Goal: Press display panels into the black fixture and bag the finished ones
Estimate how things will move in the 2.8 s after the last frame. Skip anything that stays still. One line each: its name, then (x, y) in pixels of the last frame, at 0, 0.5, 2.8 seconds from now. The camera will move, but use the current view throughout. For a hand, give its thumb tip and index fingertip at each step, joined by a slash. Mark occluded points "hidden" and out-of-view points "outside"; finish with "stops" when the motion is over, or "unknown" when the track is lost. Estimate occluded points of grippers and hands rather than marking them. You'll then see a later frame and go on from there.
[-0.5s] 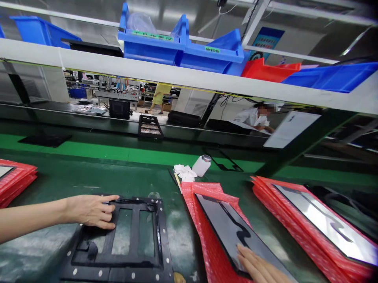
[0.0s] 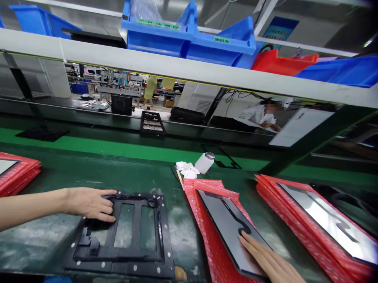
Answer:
black fixture: (123, 234) (127, 233) (117, 223)
left hand: (103, 208)/(117, 222) (118, 259)/(122, 247) (73, 219)/(80, 202)

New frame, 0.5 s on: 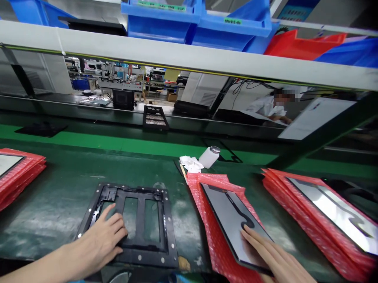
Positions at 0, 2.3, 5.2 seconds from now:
black fixture: (131, 225) (121, 216) (126, 218)
left hand: (123, 249)/(127, 238) (78, 211)/(85, 196) (97, 233)/(104, 196)

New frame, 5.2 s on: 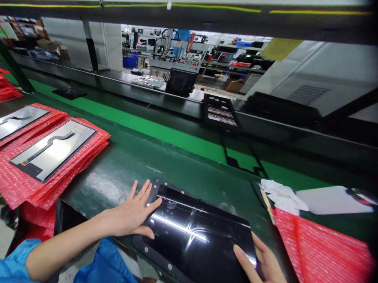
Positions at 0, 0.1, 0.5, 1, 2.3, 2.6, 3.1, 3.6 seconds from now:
black fixture: (192, 240) (195, 242) (186, 239) (186, 235) (186, 241) (185, 240) (194, 248) (195, 238)
display panel: (200, 237) (201, 239) (190, 239) (188, 234) (188, 238) (189, 238) (197, 245) (195, 237)
left hand: (154, 236)/(163, 198) (153, 236)/(163, 199) (149, 228)/(160, 201) (146, 223)/(162, 201) (155, 230)/(161, 201) (148, 230)/(157, 206) (154, 253)/(156, 205) (157, 251)/(154, 203)

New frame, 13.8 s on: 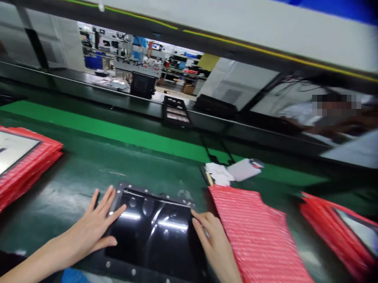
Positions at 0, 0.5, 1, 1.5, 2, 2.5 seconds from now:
display panel: (155, 234) (153, 232) (151, 232) (150, 231) (148, 230) (157, 235)
left hand: (115, 231)/(127, 207) (122, 212)/(128, 195) (123, 214)/(128, 194) (106, 235)/(119, 210) (110, 238)/(119, 212) (113, 239)/(118, 213)
right hand: (197, 221)/(192, 211) (202, 223)/(188, 206) (197, 227)/(182, 210) (199, 280)/(196, 222) (198, 256)/(191, 231) (182, 219)/(175, 205)

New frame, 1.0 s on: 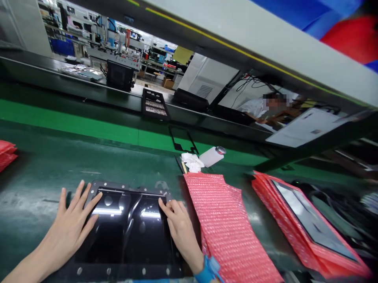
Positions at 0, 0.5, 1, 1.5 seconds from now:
left hand: (97, 215)/(103, 194) (79, 242)/(93, 212) (82, 244)/(93, 214) (86, 244)/(91, 216)
right hand: (171, 214)/(158, 200) (173, 261)/(170, 209) (171, 240)/(166, 218) (157, 210)/(150, 197)

